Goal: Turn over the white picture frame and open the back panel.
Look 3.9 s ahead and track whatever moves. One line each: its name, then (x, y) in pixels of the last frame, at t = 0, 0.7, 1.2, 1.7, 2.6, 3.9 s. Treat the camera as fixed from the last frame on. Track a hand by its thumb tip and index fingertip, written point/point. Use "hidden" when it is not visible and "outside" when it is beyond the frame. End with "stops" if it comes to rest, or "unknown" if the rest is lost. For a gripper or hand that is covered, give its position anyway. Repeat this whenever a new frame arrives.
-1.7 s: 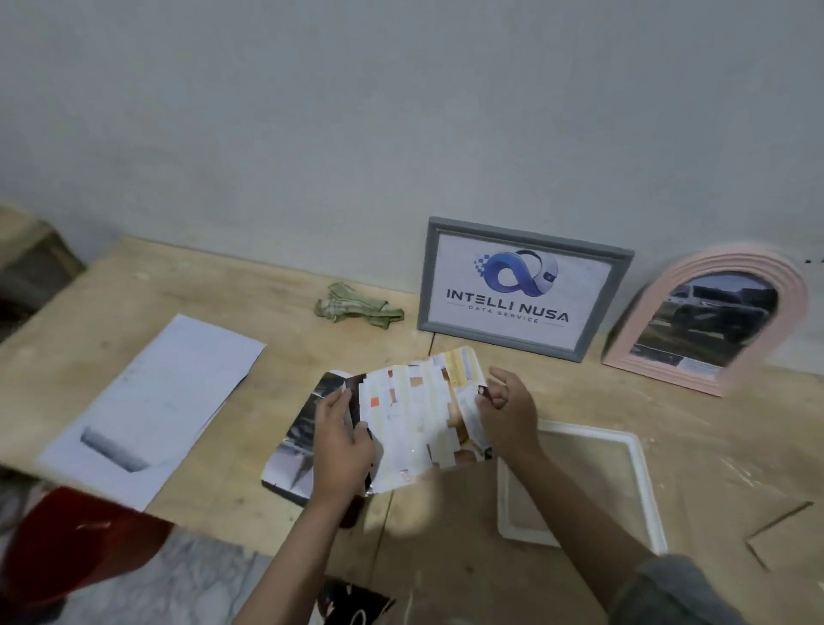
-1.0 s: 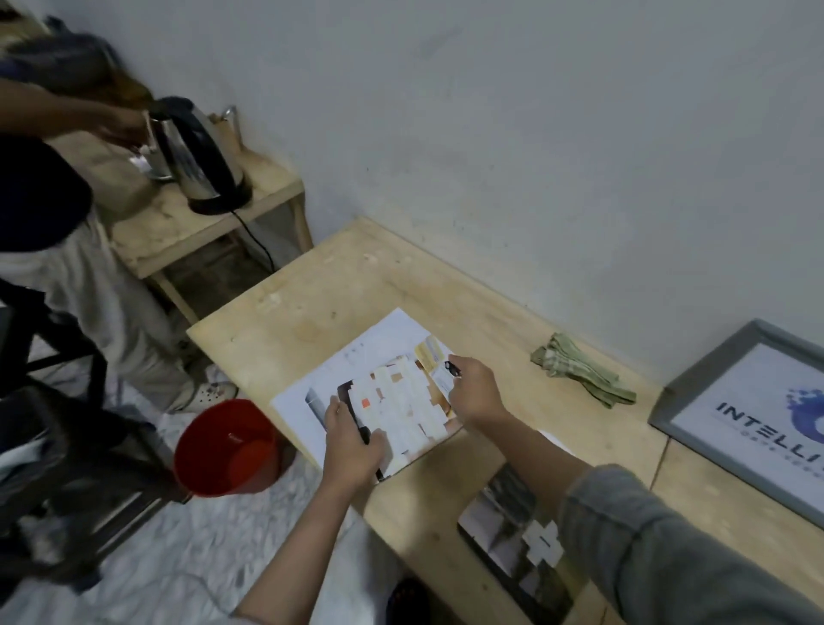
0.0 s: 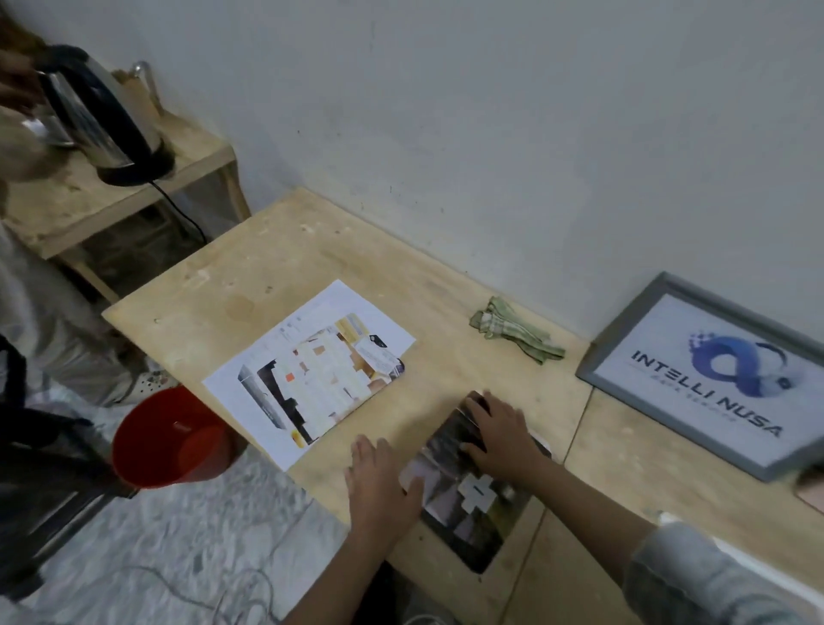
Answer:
dark car photo print: (476, 487) (515, 494) (648, 531) outside outside outside
left hand: (419, 476)/(389, 452) (457, 499)/(451, 482) (509, 454)/(511, 463) (722, 616)/(697, 533) outside/(706, 550) outside
right hand: (461, 442)/(469, 396) (511, 488)/(532, 420) (668, 480)/(650, 466) outside outside/(811, 607) outside

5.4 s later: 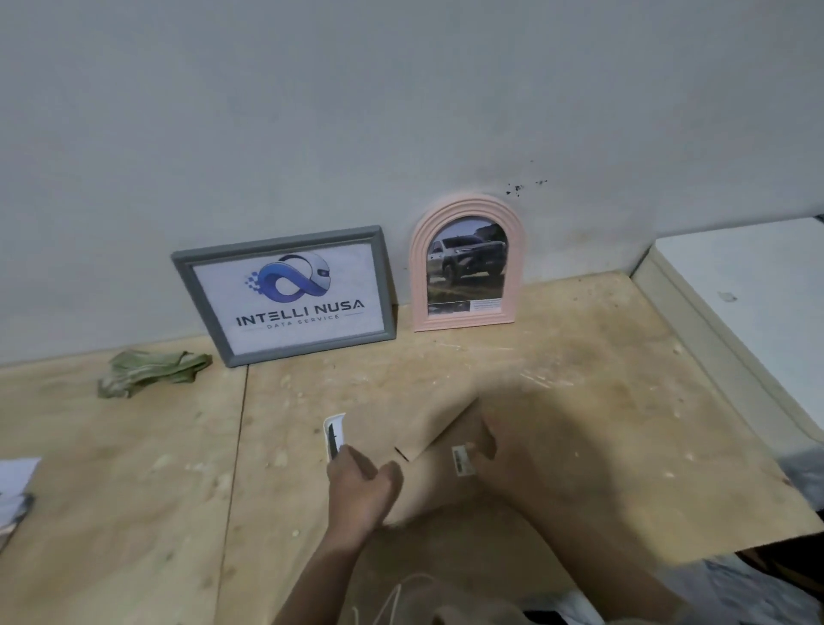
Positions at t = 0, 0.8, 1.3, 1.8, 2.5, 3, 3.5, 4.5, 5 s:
white picture frame: (332, 428) (332, 428) (332, 428) (367, 464) (394, 475) (382, 462) (361, 412) (363, 470) (371, 452)
brown back panel with stand: (415, 457) (394, 459) (393, 454) stops
left hand: (394, 464)/(373, 472) (387, 511)/(320, 457) (367, 520)/(333, 471) (334, 514)/(330, 480) (351, 518)/(341, 436) (355, 522)/(332, 417) (343, 525)/(338, 414) (345, 515)/(371, 404) (345, 521)/(362, 410)
right hand: (467, 441)/(486, 412) (436, 507)/(450, 423) (449, 500)/(452, 430) (465, 479)/(450, 433) (462, 471)/(448, 408) (456, 463)/(434, 382) (450, 450)/(434, 405) (450, 455)/(418, 394) (436, 443)/(418, 393)

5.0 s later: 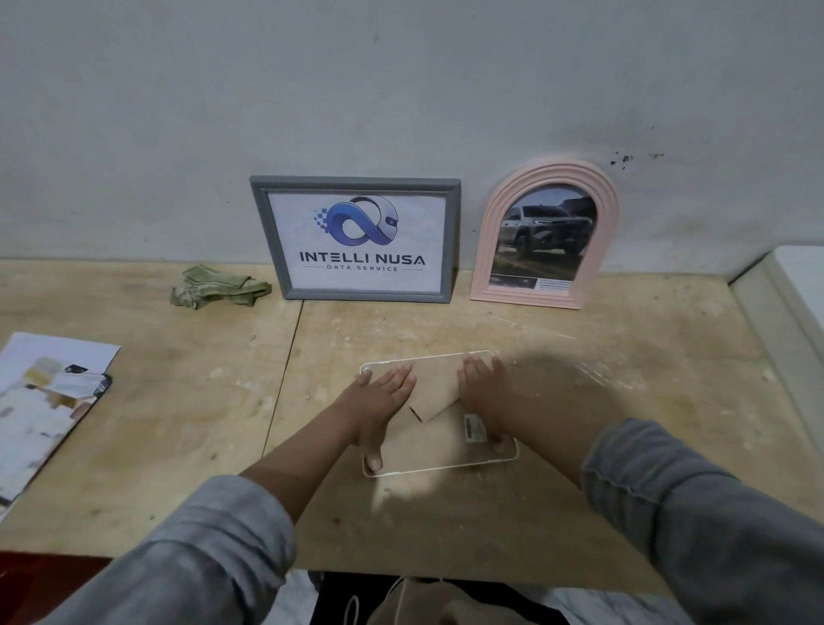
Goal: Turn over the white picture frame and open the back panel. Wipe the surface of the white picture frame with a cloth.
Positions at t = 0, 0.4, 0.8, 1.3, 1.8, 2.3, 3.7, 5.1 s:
dark car photo print: hidden hidden hidden hidden (444, 299) (427, 318) (27, 350) (123, 279)
white picture frame: (436, 414) (431, 419) (434, 420) (438, 387) (444, 299) (427, 319) (19, 350) (119, 279)
brown back panel with stand: (436, 414) (431, 418) (434, 419) (434, 379) hidden hidden hidden hidden
green cloth: (218, 289) (218, 289) (218, 289) (218, 289) (218, 289) (218, 289) (206, 285) (147, 375)
left hand: (375, 465)/(409, 366) (397, 454)/(377, 427) (370, 407)/(370, 420) (355, 376)/(354, 378) (379, 333)/(391, 346) (362, 350)/(370, 368) outside (66, 280)/(57, 306)
right hand: (476, 415)/(468, 362) (478, 456)/(495, 392) (467, 439)/(497, 399) (462, 424)/(461, 401) (526, 305)/(507, 331) (503, 316)/(473, 337) (218, 288)/(221, 282) (179, 374)/(148, 369)

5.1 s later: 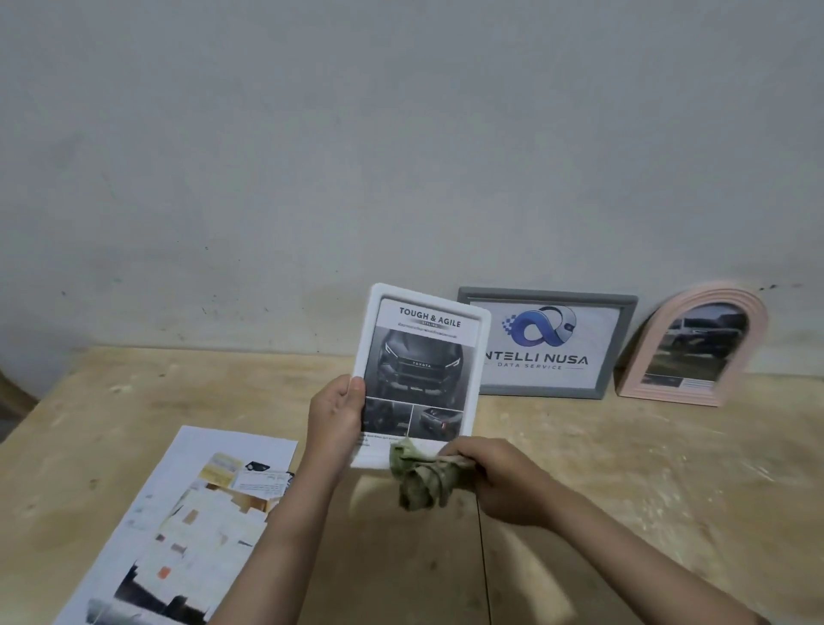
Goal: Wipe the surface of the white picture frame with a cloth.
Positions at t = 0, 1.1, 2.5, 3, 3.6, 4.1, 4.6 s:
dark car photo print: (417, 380) (386, 377) (398, 377) (390, 353) (410, 402) (407, 363) (392, 355)
white picture frame: (417, 380) (386, 377) (401, 373) (390, 353) (416, 392) (403, 373) (391, 374)
green cloth: (425, 474) (405, 475) (385, 306) (354, 481) (371, 317) (342, 402) (345, 438)
left hand: (357, 380)/(363, 405) (322, 380)/(330, 407) (334, 356)/(329, 392) (326, 358)/(344, 388) (356, 358)/(375, 359) (343, 383)/(351, 375) (333, 371)/(346, 380)
right hand: (464, 473)/(437, 468) (436, 464)/(409, 453) (449, 322)/(405, 280) (411, 460)/(354, 445) (418, 345)/(396, 306) (393, 427)/(349, 391) (383, 413)/(356, 399)

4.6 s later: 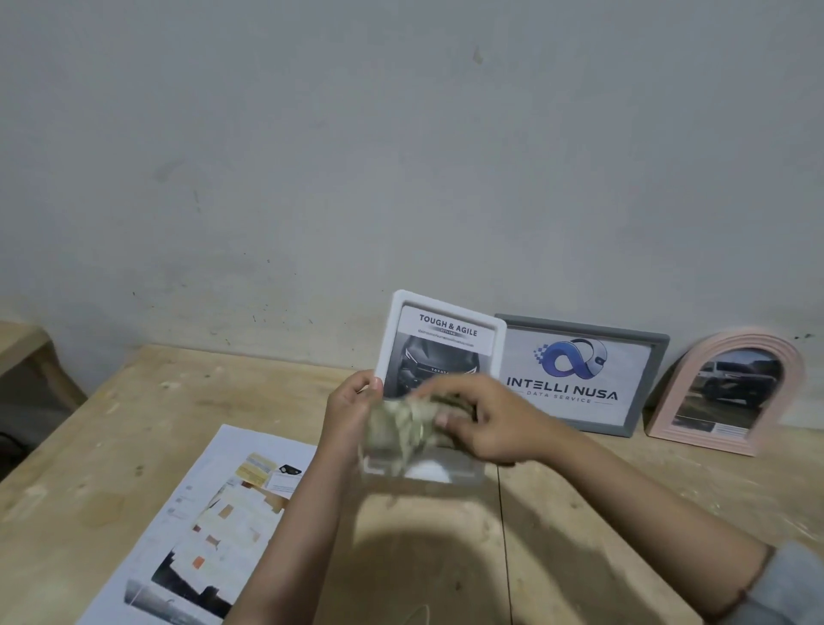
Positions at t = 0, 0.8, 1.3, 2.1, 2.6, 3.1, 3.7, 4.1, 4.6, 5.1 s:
dark car photo print: (438, 367) (425, 377) (445, 416) (416, 383) (372, 361) (387, 357) (356, 362) (446, 426) (442, 400) (422, 418)
white picture frame: (435, 384) (425, 383) (448, 412) (417, 383) (372, 362) (387, 359) (357, 367) (450, 421) (437, 407) (424, 422)
green cloth: (406, 429) (377, 463) (392, 298) (460, 309) (444, 397) (456, 394) (409, 475) (403, 310) (372, 390) (372, 486)
left hand: (382, 377)/(395, 386) (368, 384)/(357, 399) (395, 385)/(411, 389) (354, 384)/(365, 414) (321, 375)/(332, 389) (350, 375)/(360, 386) (327, 387)/(335, 391) (390, 403)/(402, 415) (384, 428)/(394, 392) (365, 410)/(385, 415)
right hand: (434, 415)/(409, 400) (425, 472)/(374, 448) (451, 330)/(409, 286) (498, 345)/(468, 304) (498, 432)/(454, 391) (468, 437)/(465, 382) (410, 461)/(395, 436) (447, 348)/(419, 302) (418, 434)/(384, 382) (429, 498)/(368, 482)

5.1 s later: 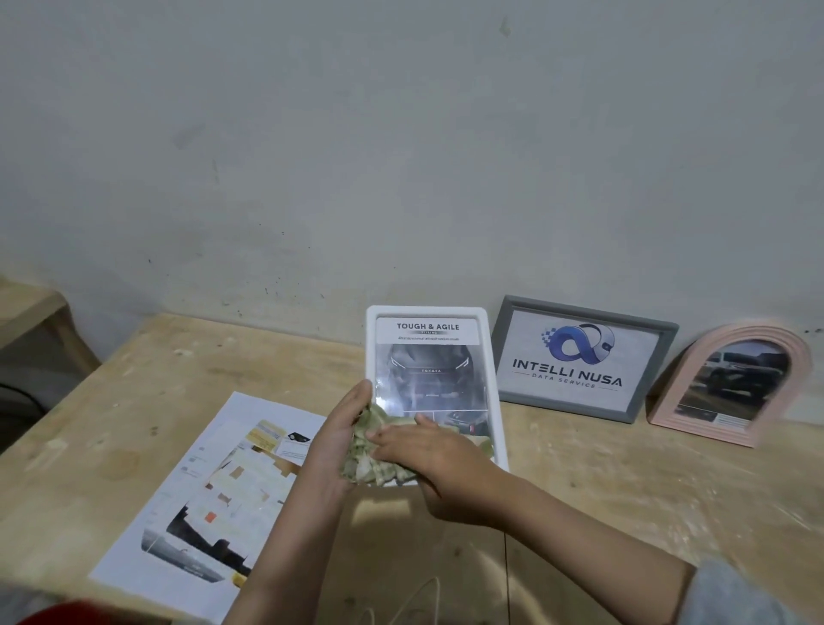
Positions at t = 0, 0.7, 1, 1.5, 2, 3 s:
dark car photo print: (431, 389) (331, 395) (306, 409) (327, 409) (437, 395) outside
white picture frame: (433, 393) (331, 398) (307, 411) (327, 411) (437, 397) outside
green cloth: (380, 451) (412, 439) (399, 368) (400, 377) hidden hidden
left hand: (376, 379)/(395, 385) (288, 404)/(306, 393) (257, 421)/(275, 409) (279, 420)/(293, 411) (395, 384)/(406, 390) (821, 456)/outside
right hand: (434, 465)/(376, 447) (443, 428)/(416, 421) (428, 373)/(410, 366) (421, 389)/(408, 376) (484, 381)/(472, 392) outside

